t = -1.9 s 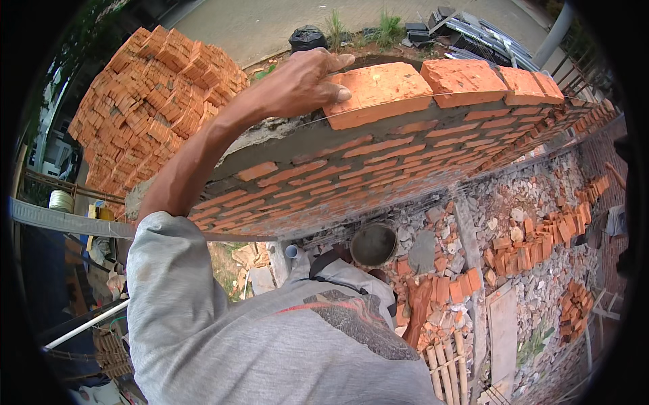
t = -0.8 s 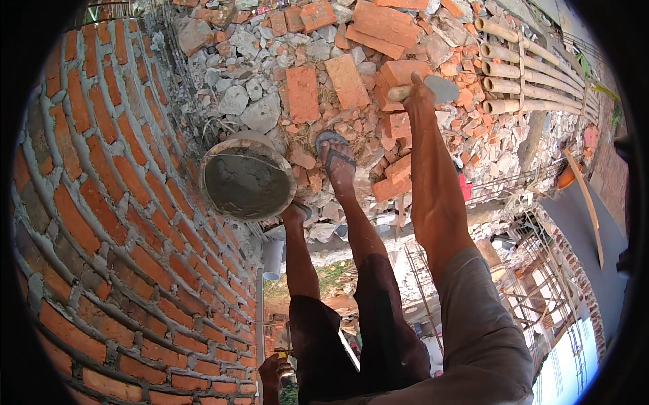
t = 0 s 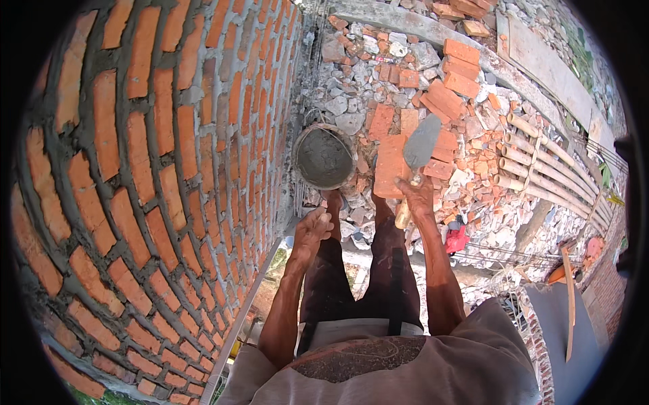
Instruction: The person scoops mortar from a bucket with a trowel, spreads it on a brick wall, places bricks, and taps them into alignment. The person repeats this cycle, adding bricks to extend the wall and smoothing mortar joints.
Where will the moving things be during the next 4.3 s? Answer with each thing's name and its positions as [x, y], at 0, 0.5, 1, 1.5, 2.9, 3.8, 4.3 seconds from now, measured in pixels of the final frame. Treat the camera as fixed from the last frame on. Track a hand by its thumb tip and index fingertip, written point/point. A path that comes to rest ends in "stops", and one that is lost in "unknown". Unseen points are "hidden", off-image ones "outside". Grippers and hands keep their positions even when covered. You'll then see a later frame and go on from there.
steel trowel with wooden handle: [420, 147] [336, 223] [358, 150] [331, 188] [110, 275] [168, 366] [132, 336]
orange clay brick: [391, 166] outside [102, 360] [116, 359] [117, 349] [119, 341] [120, 335]
left hand: [324, 216]/[324, 210] outside/[197, 344] [109, 394]/[90, 355] [120, 396]/[103, 349] [132, 393]/[105, 372] [133, 395]/[112, 373] [134, 393]/[113, 372]
right hand: [397, 179]/[407, 172] [340, 287]/[345, 270] [346, 184]/[355, 184] [325, 212]/[335, 202] [181, 320]/[190, 291] [161, 367]/[154, 353] [127, 348]/[117, 331]

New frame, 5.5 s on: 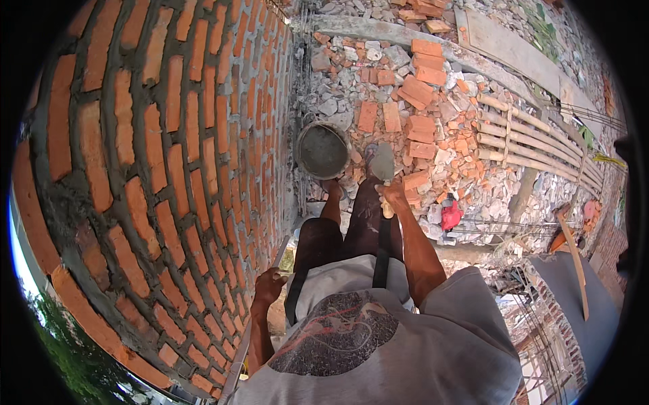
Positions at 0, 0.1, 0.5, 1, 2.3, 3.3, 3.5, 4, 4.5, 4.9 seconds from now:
steel trowel with wooden handle: [381, 165] [404, 170] [434, 163] [439, 167] [410, 105] [355, 156] [348, 154] [255, 215] [235, 361] [243, 383]
orange clay brick: [421, 150] [421, 150] [421, 150] [423, 147] outside [173, 385] stops
left hand: [284, 277]/[277, 267] [286, 286]/[279, 282] [288, 260]/[289, 263] [296, 257]/[293, 260] outside/[154, 384] [194, 383]/[152, 360] [182, 388]/[151, 369] [187, 392]/[165, 376] stops
right hand: [380, 187]/[383, 190] [397, 188]/[400, 192] [422, 160]/[423, 163] [427, 157]/[426, 158] [404, 129]/[412, 134] [353, 167]/[360, 158] [348, 171]/[355, 161] [301, 232]/[289, 202] [254, 364]/[240, 351] [250, 383]/[241, 371]

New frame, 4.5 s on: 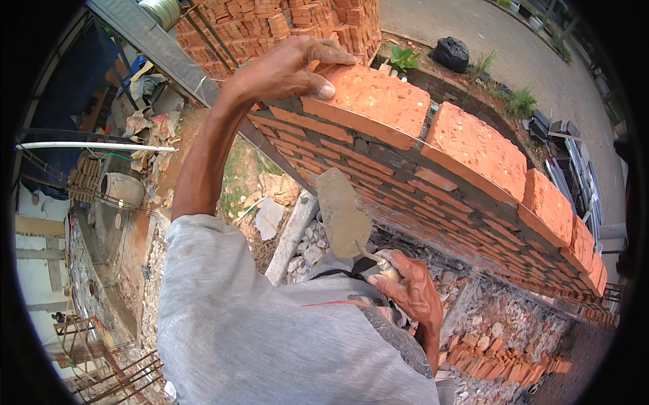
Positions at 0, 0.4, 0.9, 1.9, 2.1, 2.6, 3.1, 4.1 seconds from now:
steel trowel with wooden handle: [343, 215] [308, 213] [313, 204] [487, 312] [396, 346] [345, 341] [395, 315] [420, 292]
pale orange clay brick: [390, 315] [390, 315] [390, 315] [390, 315] [390, 315] [390, 315] [383, 316] [400, 301]
left hand: [337, 101]/[353, 60] [339, 104]/[354, 60] [339, 102]/[352, 60] [190, 129]/[240, 86] [372, 261]/[395, 247] [307, 223]/[303, 218] [311, 232]/[300, 227] [402, 270]/[417, 285]
right hand: [376, 279]/[383, 258] [358, 273]/[358, 248] [361, 263]/[362, 243] [455, 288]/[444, 283] [415, 324]/[411, 321] [338, 334]/[335, 334] [382, 313]/[380, 317] [403, 326]/[405, 315]

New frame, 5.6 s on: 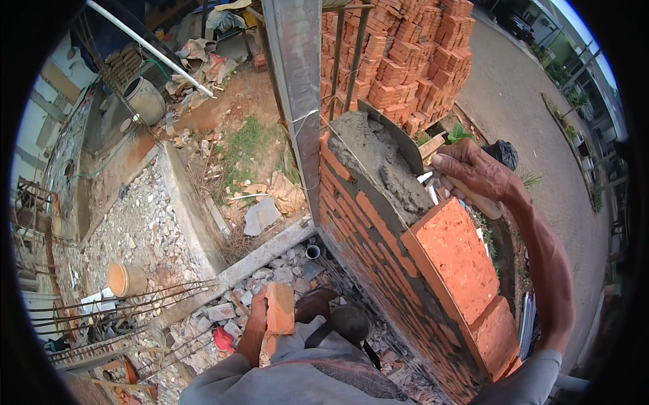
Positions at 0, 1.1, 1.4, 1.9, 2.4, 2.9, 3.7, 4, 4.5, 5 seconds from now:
steel trowel with wooden handle: [398, 140] [553, 196] [544, 324] [527, 349] [532, 336] [541, 321] [480, 178] [497, 178] [527, 220] [514, 248]
pale orange clay brick: [280, 309] [323, 272] [467, 163] [399, 140] [389, 153] [396, 163] [384, 142] [387, 143] [392, 152] [393, 143]
left hand: [261, 283]/[281, 287] [285, 331]/[351, 215] [416, 198]/[519, 150] [389, 152]/[444, 141] [371, 154]/[433, 156] [365, 179]/[416, 142] [348, 166]/[363, 145] [363, 174]/[374, 147] [377, 190]/[421, 138] [362, 164]/[388, 152]
right hand: [434, 159]/[448, 183] [573, 240]/[571, 264] [552, 350]/[547, 360] [527, 385]/[523, 395] [530, 377]/[526, 382] [527, 373]/[532, 359] [531, 248]/[540, 240] [534, 251]/[546, 248] [536, 287]/[544, 291] [521, 314]/[533, 314]

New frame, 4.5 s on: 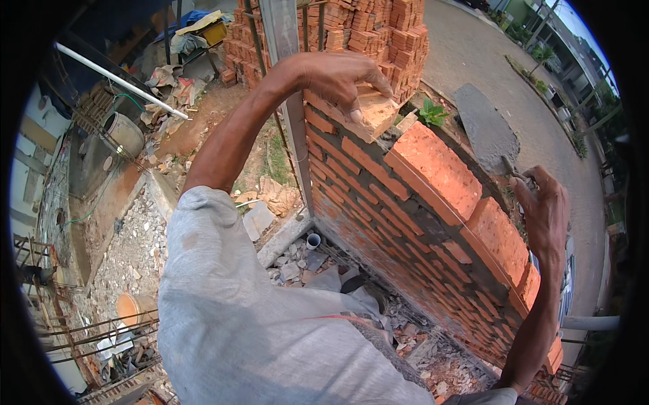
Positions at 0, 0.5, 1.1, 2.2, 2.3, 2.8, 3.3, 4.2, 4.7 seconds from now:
steel trowel with wooden handle: [487, 130] [486, 156] [398, 135] [442, 118] [445, 118] [461, 135] [472, 181] [483, 196] [483, 196]
pale orange clay brick: [363, 111] [362, 104] [345, 93] [357, 104] [359, 104] [348, 106] [355, 108] [355, 108] [356, 101]
left hand: [356, 132]/[382, 91] [340, 117]/[358, 103] [350, 131]/[338, 83] [348, 126]/[352, 109] [350, 132]/[354, 102] [355, 124]/[374, 112] [366, 136]/[397, 82] [321, 134]/[323, 123] [321, 127]/[324, 112]
right hand: [517, 182]/[528, 188] [514, 210]/[526, 212] [467, 156]/[484, 159] [486, 164]/[497, 159] [487, 162]/[498, 159] [495, 175]/[505, 178] [498, 228]/[513, 230] [376, 97]/[412, 94] [351, 100]/[381, 107]

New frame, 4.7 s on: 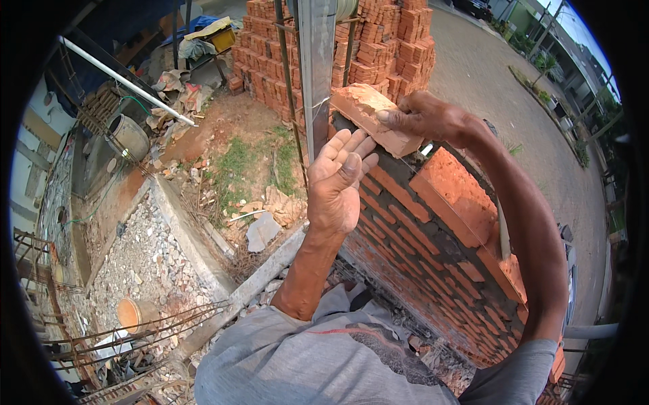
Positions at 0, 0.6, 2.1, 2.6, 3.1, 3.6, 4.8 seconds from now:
steel trowel with wooden handle: [503, 231] [503, 231] [503, 231] [503, 231] [503, 231] [503, 231] [489, 176]
pale orange clay brick: [375, 119] [416, 101] [388, 111] [374, 121] [372, 123] [377, 125] [382, 126]
left hand: [352, 151]/[348, 132] [345, 160]/[343, 139] [354, 164]/[341, 146] [365, 160]/[345, 139] [368, 161]/[349, 137] [364, 163]/[340, 138] [387, 164]/[387, 127]
right hand: [378, 122]/[404, 129] [433, 85]/[446, 95] [391, 107]/[424, 116] [368, 124]/[401, 122] [364, 136]/[392, 93] [393, 111]/[415, 94] [536, 241]/[551, 226]

